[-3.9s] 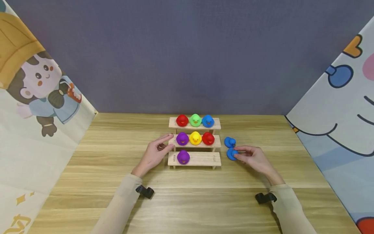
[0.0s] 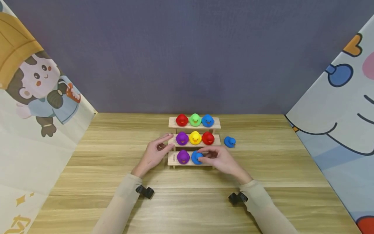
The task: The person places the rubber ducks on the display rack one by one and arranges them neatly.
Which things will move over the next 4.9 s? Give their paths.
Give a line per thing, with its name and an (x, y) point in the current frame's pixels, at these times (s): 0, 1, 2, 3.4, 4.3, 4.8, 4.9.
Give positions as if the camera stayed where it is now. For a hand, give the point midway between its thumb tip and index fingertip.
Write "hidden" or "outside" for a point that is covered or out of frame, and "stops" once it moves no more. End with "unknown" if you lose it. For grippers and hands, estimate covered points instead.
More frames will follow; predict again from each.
right hand: (199, 157) (199, 157) (210, 155) (234, 144) stops

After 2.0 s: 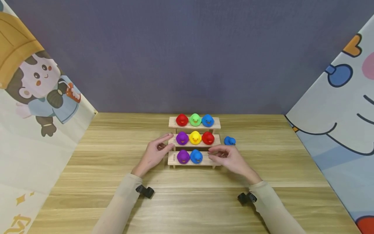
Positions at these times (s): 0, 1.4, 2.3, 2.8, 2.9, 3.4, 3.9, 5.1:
blue rubber duck: (230, 141) (230, 141) (229, 142) (229, 142) (229, 142) (230, 143) (226, 148) (210, 156)
right hand: (210, 155) (234, 144) (234, 141) (234, 141) (234, 141) (234, 142) (229, 147) (212, 158)

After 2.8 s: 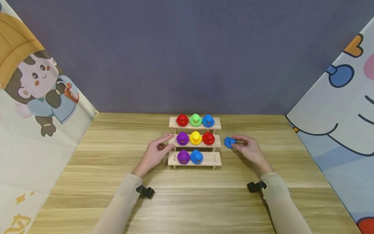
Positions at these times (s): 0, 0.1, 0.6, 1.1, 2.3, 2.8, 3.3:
blue rubber duck: (230, 142) (230, 142) (230, 144) (227, 148) (211, 156) stops
right hand: (234, 141) (234, 142) (234, 142) (230, 148) (213, 158) stops

